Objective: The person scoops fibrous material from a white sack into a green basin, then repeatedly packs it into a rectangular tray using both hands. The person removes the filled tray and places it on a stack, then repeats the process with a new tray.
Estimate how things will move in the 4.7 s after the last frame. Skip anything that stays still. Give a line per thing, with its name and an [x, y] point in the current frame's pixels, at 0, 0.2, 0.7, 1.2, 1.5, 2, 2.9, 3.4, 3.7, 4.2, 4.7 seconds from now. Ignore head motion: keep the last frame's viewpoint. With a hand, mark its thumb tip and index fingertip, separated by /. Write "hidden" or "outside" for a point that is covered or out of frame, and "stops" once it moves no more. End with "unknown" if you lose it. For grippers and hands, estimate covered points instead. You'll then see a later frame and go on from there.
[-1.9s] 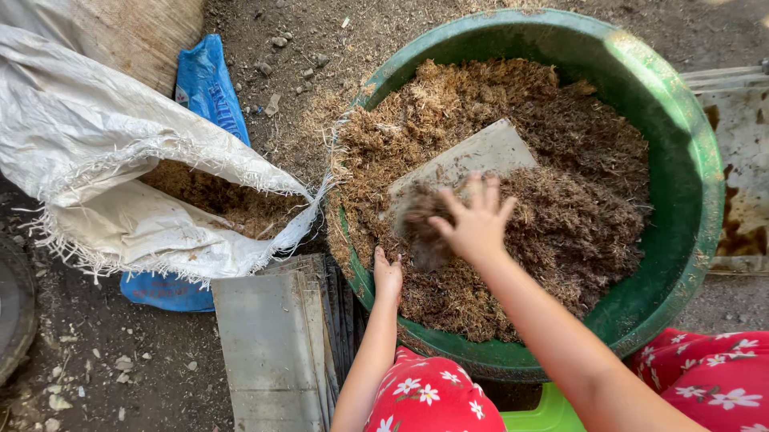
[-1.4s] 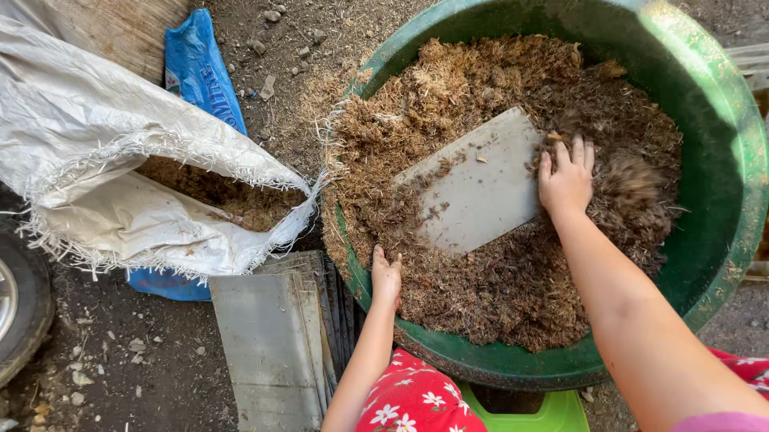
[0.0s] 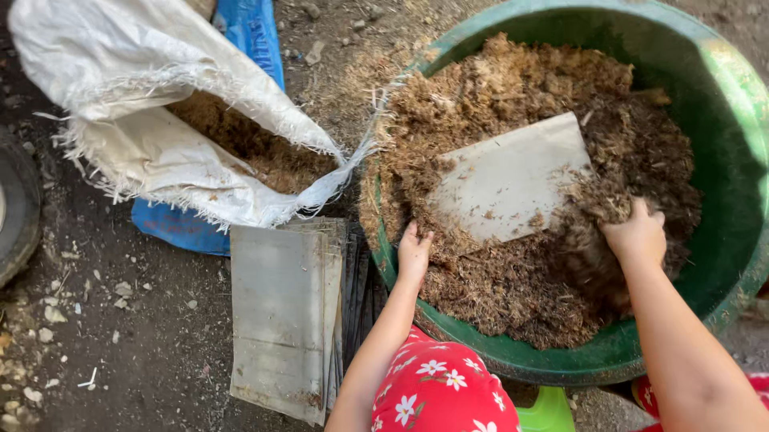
gray metal tray: [511, 180] [509, 177] [521, 174] [494, 173] [510, 175] [497, 182] [479, 203] [493, 187] [488, 181] [485, 180] [504, 182]
clump of brown fibrous material: [607, 222] [586, 189] [440, 174] [500, 183] [428, 185] [460, 240] [536, 127] [637, 190] [590, 176] [443, 220] [471, 157]
left hand: [429, 232]/[411, 218] [429, 231]/[418, 222] [440, 250]/[416, 229] [437, 256]/[417, 235] [438, 257]/[419, 232] [426, 258]/[422, 245] [428, 253]/[403, 241] [432, 247]/[407, 234] [433, 244]/[408, 233] [425, 248]/[409, 238] [429, 251]/[405, 241]
right hand: [600, 221]/[632, 191] [566, 191]/[604, 160] [427, 186]/[433, 153] [484, 205]/[477, 189] [420, 196]/[411, 180] [458, 255]/[457, 243] [526, 146]/[524, 117] [601, 203]/[625, 177] [565, 188]/[591, 166] [437, 239]/[430, 223] [455, 185]/[450, 162]

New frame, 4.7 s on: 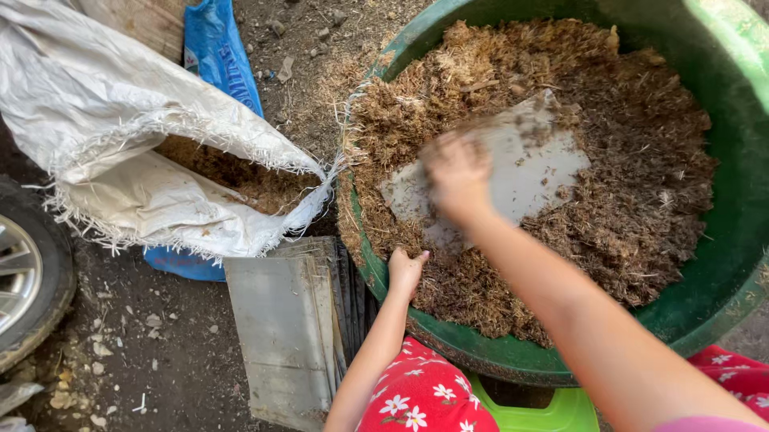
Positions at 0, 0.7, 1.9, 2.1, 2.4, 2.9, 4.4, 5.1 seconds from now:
gray metal tray: [499, 168] [487, 172] [481, 164] [438, 189] [446, 196] [460, 191] [463, 201] [459, 205]
clump of brown fibrous material: [454, 150] [556, 185] [589, 206] [589, 206] [583, 203] [411, 219] [588, 129] [503, 155]
left hand: [429, 250]/[405, 242] [428, 245]/[414, 240] [371, 155]/[391, 152] [346, 196]/[358, 175] [361, 219]/[350, 190] [370, 227]/[379, 219] [385, 236]/[375, 235] [386, 238]/[373, 234]
right hand: [443, 181]/[435, 157] [525, 199]/[537, 162] [531, 244]/[559, 185] [537, 244]/[560, 188] [562, 231]/[573, 193] [387, 251]/[388, 205] [541, 148]/[551, 133] [487, 180]/[486, 158]

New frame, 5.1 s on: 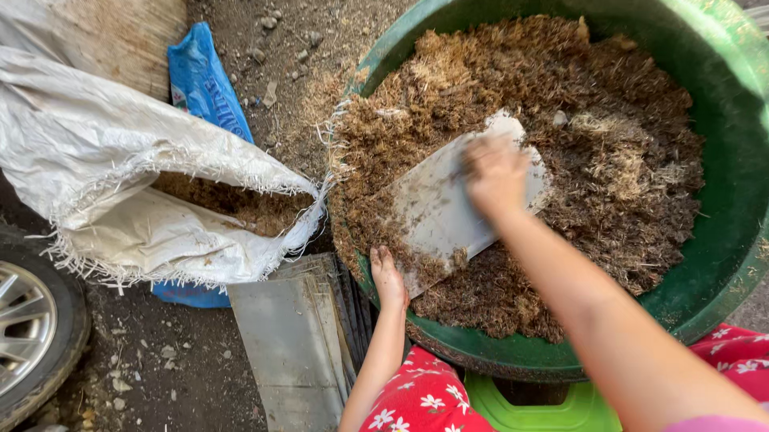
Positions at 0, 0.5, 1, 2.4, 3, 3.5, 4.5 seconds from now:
gray metal tray: [454, 206] [469, 182] [479, 186] [457, 205] [467, 184] [470, 202] [474, 192]
clump of brown fibrous material: [490, 154] [488, 216] [451, 136] [443, 151] [431, 230] [621, 149] [427, 203]
left hand: [385, 247]/[372, 244] [385, 233]/[383, 231] [374, 237]/[397, 220] [384, 237]/[406, 227] [383, 237]/[405, 231] [423, 259]/[412, 242] [410, 241]/[390, 234]
right hand: [477, 180]/[475, 158] [459, 238]/[479, 202] [440, 159]/[434, 127] [434, 178]/[420, 162] [419, 257]/[418, 234] [574, 161]/[575, 140] [419, 233]/[419, 217]

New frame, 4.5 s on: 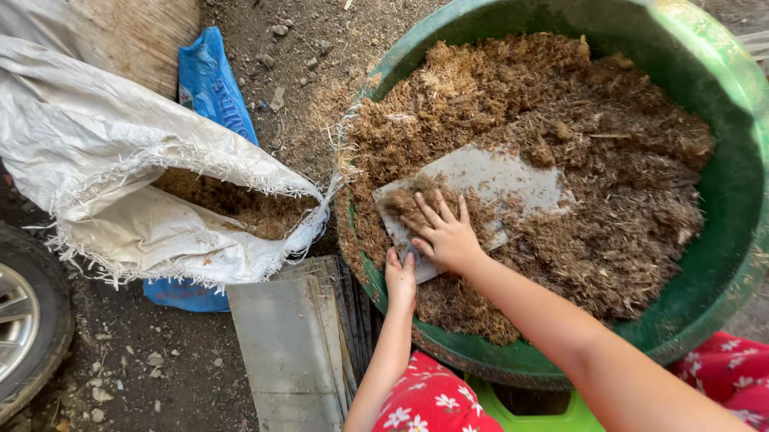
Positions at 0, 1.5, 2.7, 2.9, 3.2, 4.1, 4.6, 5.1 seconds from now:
gray metal tray: [475, 202] [469, 199] [476, 194] [471, 176] [442, 138] [259, 292] [275, 364] [266, 350]
clump of brown fibrous material: [430, 210] [563, 204] [599, 183] hidden hidden hidden hidden hidden
left hand: [411, 248]/[390, 241] [394, 238]/[387, 238] [402, 220]/[380, 216] [396, 183]/[371, 171] [387, 114]/[356, 99] [185, 317]/[177, 297] [277, 414]/[278, 405] [231, 313]/[194, 317]
right hand: [421, 239]/[421, 223] [534, 210]/[554, 192] [576, 193]/[576, 167] [564, 191]/[562, 163] [598, 137]/[588, 100] [597, 127]/[590, 83] [619, 130]/[620, 89] outside

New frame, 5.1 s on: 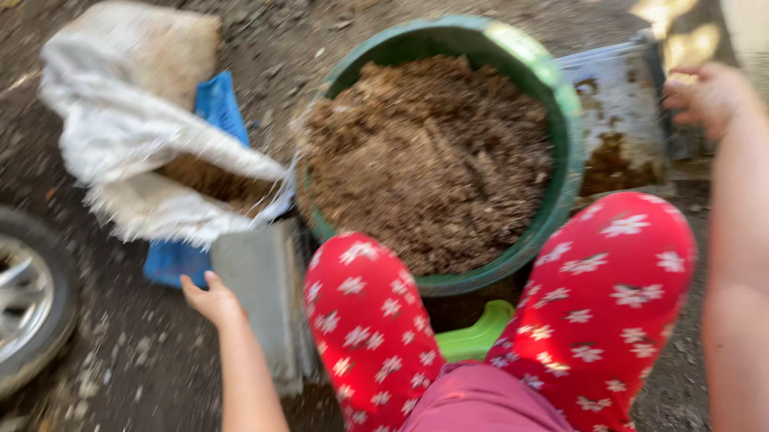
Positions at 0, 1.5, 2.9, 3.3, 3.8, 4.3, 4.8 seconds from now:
grease-stained metal tray: [615, 126] [615, 126] [623, 123] [671, 101] [574, 29] [411, 174] [414, 182]
left hand: [212, 270]/[183, 273] [336, 147]/[312, 117] [340, 151]/[315, 121] [347, 151]/[322, 122] [336, 151]/[325, 143] [351, 204]/[339, 203] [351, 217]/[354, 216]
right hand: [653, 77]/[658, 63] [659, 206]/[660, 205] [713, 162]/[712, 167] [768, 73]/[767, 72] outside [461, 94]/[467, 89] [492, 191]/[508, 150]

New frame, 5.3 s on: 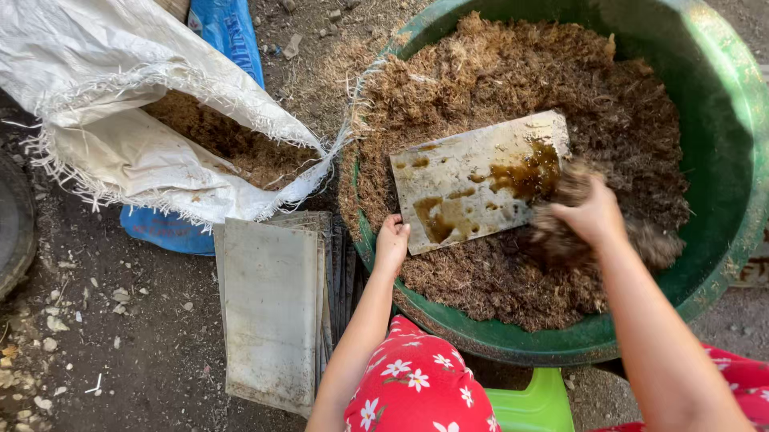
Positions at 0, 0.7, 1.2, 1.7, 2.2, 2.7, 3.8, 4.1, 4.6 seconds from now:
grease-stained metal tray: [481, 181] [468, 197] [479, 190] [471, 192] [486, 179] [487, 176] [497, 177] [500, 179] [487, 188]
clump of brown fibrous material: [571, 210] [537, 161] [487, 219] [525, 124] [587, 204] hidden [418, 136] [479, 117] [563, 147]
left hand: [407, 220]/[405, 211] [407, 230]/[394, 221] [408, 229]/[393, 218] [406, 232]/[391, 221] [409, 227]/[394, 216] [406, 212]/[396, 204] [417, 238]/[410, 222] stops
right hand: [546, 209]/[579, 180] [510, 176]/[514, 163] [472, 227]/[482, 216] [508, 147]/[509, 126] [558, 213]/[584, 186] [491, 299]/[508, 242] [403, 171]/[399, 152] [443, 148]/[453, 120] [531, 160]/[544, 142]

